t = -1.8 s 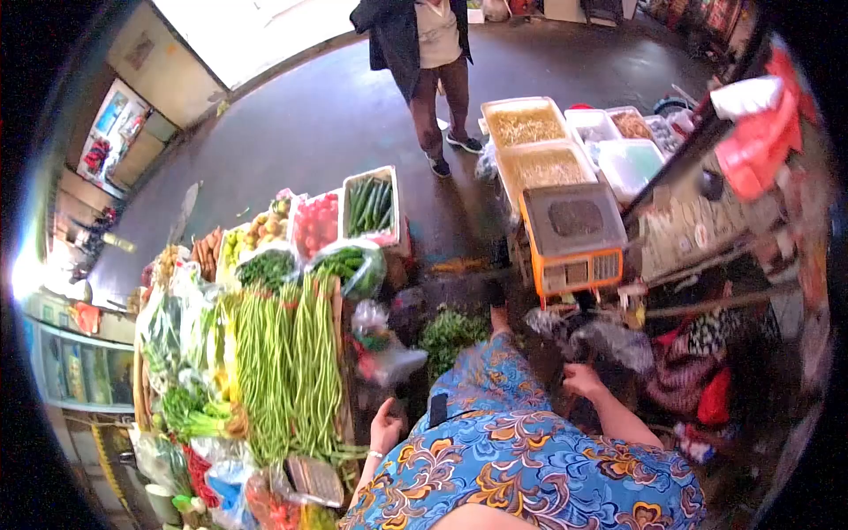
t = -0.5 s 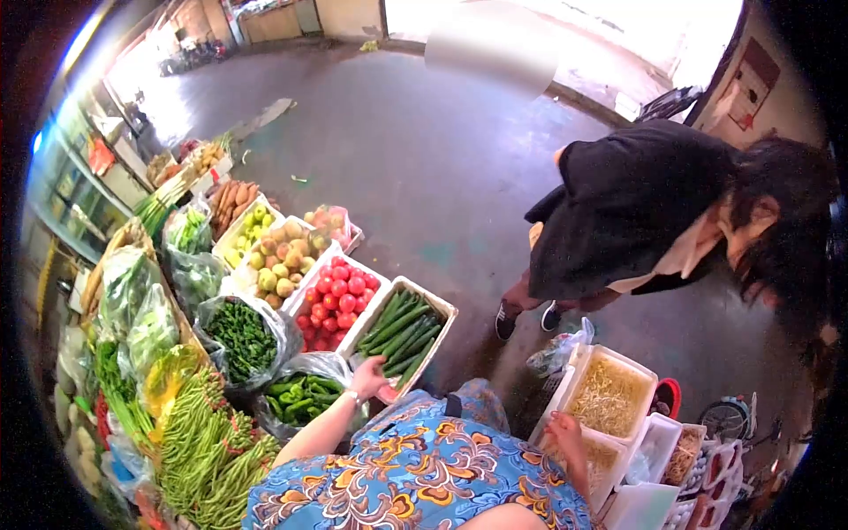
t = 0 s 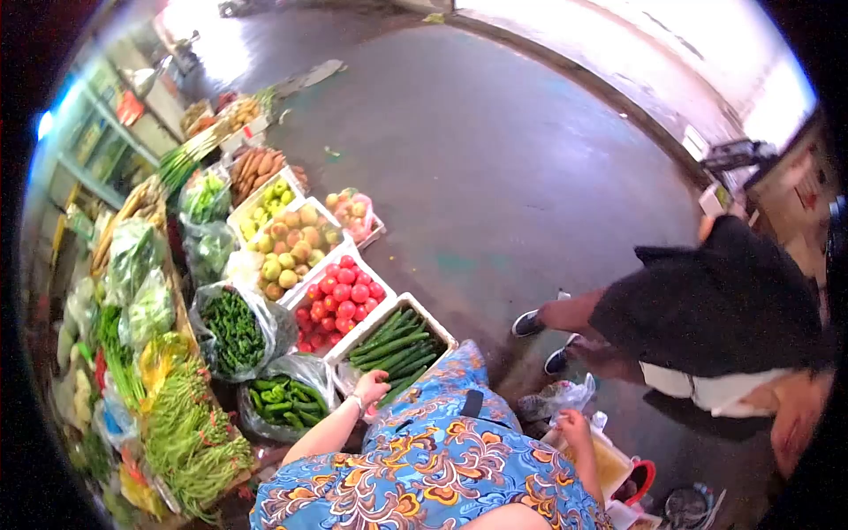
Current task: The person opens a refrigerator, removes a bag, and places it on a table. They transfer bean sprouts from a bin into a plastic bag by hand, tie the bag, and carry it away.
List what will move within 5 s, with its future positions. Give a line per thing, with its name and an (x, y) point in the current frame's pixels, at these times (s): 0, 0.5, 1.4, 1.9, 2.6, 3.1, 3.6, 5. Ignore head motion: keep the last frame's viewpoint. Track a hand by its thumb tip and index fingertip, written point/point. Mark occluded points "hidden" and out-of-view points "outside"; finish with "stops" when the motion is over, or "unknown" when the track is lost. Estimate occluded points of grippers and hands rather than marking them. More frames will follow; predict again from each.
left hand: (389, 386)/(387, 376) (397, 328)/(395, 324) (374, 167)/(371, 171) (327, 127)/(326, 134) (309, 103)/(308, 111) (259, 102)/(258, 108) (249, 101)/(249, 106) (169, 155)/(170, 158)
right hand: (558, 421)/(560, 412) (527, 258)/(525, 257) (493, 98)/(494, 100) (402, 72)/(403, 77) (346, 44)/(346, 47) (307, 62)/(308, 64) (272, 62)/(271, 63) (157, 165)/(157, 169)

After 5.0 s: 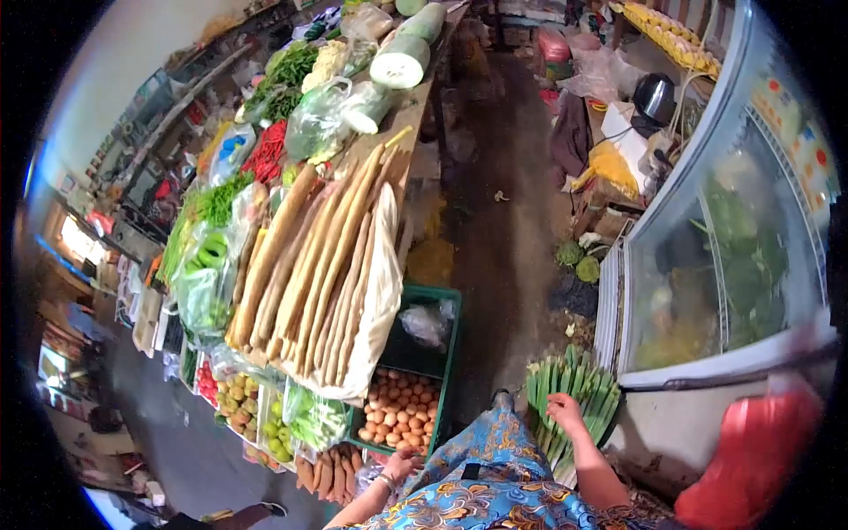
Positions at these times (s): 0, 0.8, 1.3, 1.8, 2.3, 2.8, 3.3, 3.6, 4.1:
glass refrigerator door: (716, 252) (716, 252) (716, 252) (716, 252) (716, 252) (752, 229) (735, 213) (669, 271) (571, 372)
left hand: (422, 459)/(421, 453) (411, 337)/(412, 331) (531, 202)/(535, 199) (645, 152)/(652, 149) (698, 150)/(704, 145) (697, 153)/(707, 146) (642, 135)/(655, 134) (594, 132)/(608, 136) (669, 231)/(691, 230)
right hand: (550, 405)/(549, 398) (586, 360)/(587, 360) (589, 363)/(591, 366) (603, 306)/(602, 306) (501, 259)/(501, 265) (476, 256)/(478, 265) (554, 186)/(561, 201) (571, 177)/(576, 192) (522, 239)/(513, 257)

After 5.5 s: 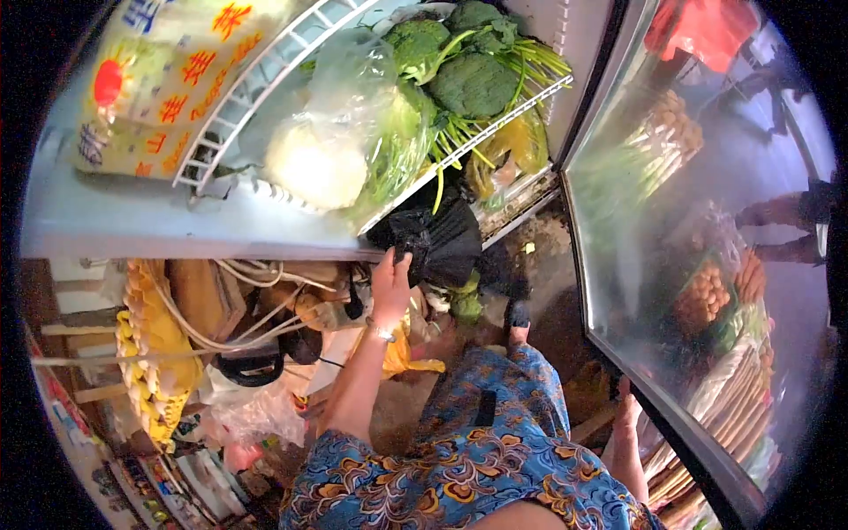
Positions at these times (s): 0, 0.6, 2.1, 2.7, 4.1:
glass refrigerator door: (702, 238) (703, 242) (691, 193) stops
black plastic bag of bean sprouts: (440, 241) (446, 410) (689, 525) (696, 503) (716, 511)
left hand: (406, 255)/(402, 249) (434, 404)/(432, 391) outside outside (728, 480)/(744, 484)
right hand: (623, 376)/(636, 369) (564, 372)/(583, 359) (671, 505)/(671, 490) outside/(663, 528) (721, 518)/(730, 512)

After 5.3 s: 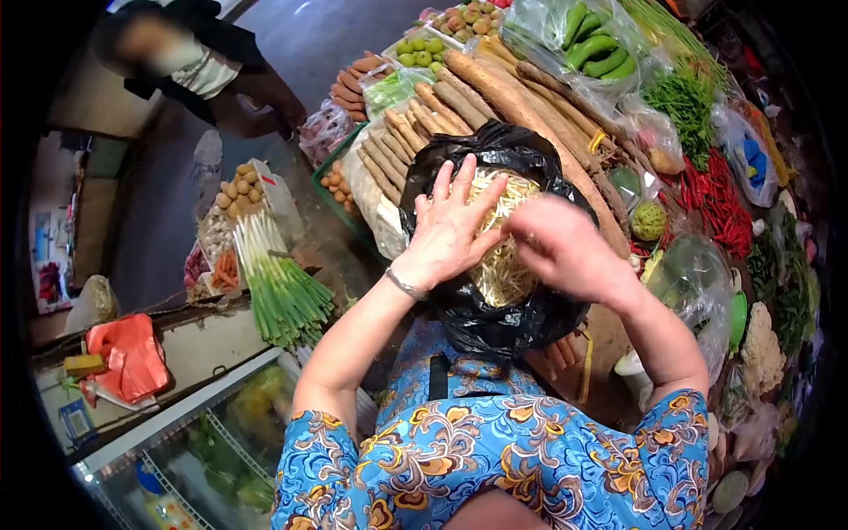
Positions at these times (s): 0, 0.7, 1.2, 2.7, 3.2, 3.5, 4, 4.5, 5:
black plastic bag of bean sprouts: (498, 245) (506, 246) (492, 241) (494, 237) (515, 229) (505, 225) (501, 218) (494, 222) (494, 226)
left hand: (500, 235)/(502, 180) (517, 310)/(524, 277) (502, 357)/(504, 350) (466, 251)/(440, 204) (486, 234)/(476, 182) (479, 237)/(428, 184) (490, 232)/(492, 186) (476, 223)/(485, 181) (485, 294)/(488, 252)
right hand: (530, 242)/(521, 222) (558, 322)/(536, 261) (537, 313)/(521, 258) (508, 197)/(494, 155) (505, 201)/(483, 148) (509, 228)/(484, 154) (487, 124)/(478, 124) (510, 129)/(502, 118) (498, 201)/(477, 155)

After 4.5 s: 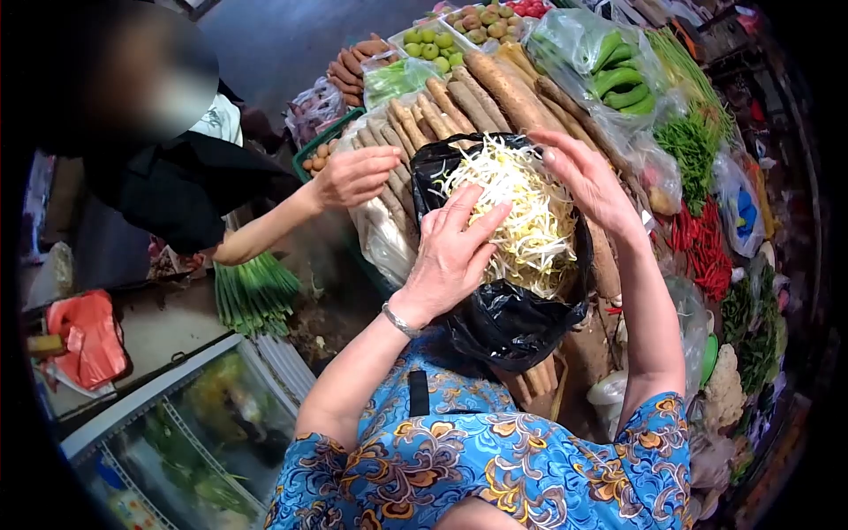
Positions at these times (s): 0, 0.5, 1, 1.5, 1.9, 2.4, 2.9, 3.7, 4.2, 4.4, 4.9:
black plastic bag of bean sprouts: (504, 249) (502, 253) (502, 253) (502, 253) (504, 252) (504, 250) (512, 252) (532, 255) (519, 258) (519, 265) (519, 283)
left hand: (487, 249)/(507, 208) (487, 326)/(498, 284) (460, 337)/(478, 322) (406, 264)/(399, 240) (415, 197)/(404, 177) (414, 178)/(405, 157) (421, 171)/(425, 166) (431, 173)/(432, 164) (440, 235)/(405, 185) (445, 274)/(406, 222) (473, 334)/(505, 293)
right hand: (546, 157)/(533, 141) (513, 229)/(501, 176) (540, 253)/(537, 189) (592, 222)/(593, 188) (589, 259)/(603, 224) (591, 270)/(588, 264) (611, 255)/(603, 247) (647, 277)/(642, 267) (642, 283)/(644, 259) (646, 279)/(654, 250) (649, 301)/(669, 270)

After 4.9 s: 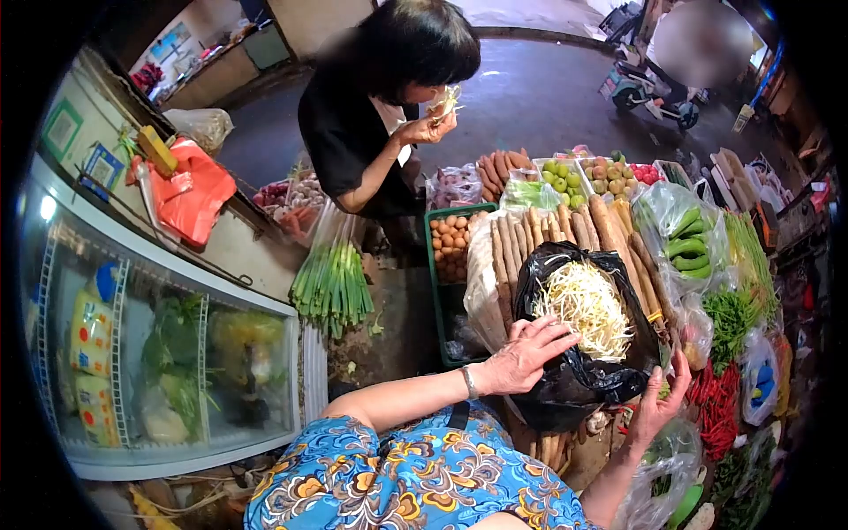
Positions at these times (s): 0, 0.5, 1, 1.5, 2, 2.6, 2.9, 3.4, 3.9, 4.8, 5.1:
black plastic bag of bean sprouts: (583, 334) (581, 330) (581, 331) (589, 336) (593, 336) (587, 335) (587, 334) (581, 333) (582, 330) (616, 362) (613, 365)
left hand: (539, 361)/(575, 331) (548, 365)/(583, 345) (548, 372)/(557, 367) (542, 387)/(559, 384) (544, 390)/(562, 386) (522, 365)/(550, 349) (529, 331)/(536, 309) (527, 299)/(526, 276) (529, 287)/(529, 263) (564, 315)/(567, 290) (560, 320)/(561, 294)
right hand: (660, 369)/(677, 352) (591, 374)/(605, 349) (580, 386)/(588, 362) (585, 392)/(586, 385) (584, 398)/(590, 389) (586, 394)/(592, 393) (585, 394)/(589, 391) (598, 382)/(604, 370) (616, 372)/(639, 346) (697, 370)/(698, 361) (690, 363)/(691, 357)

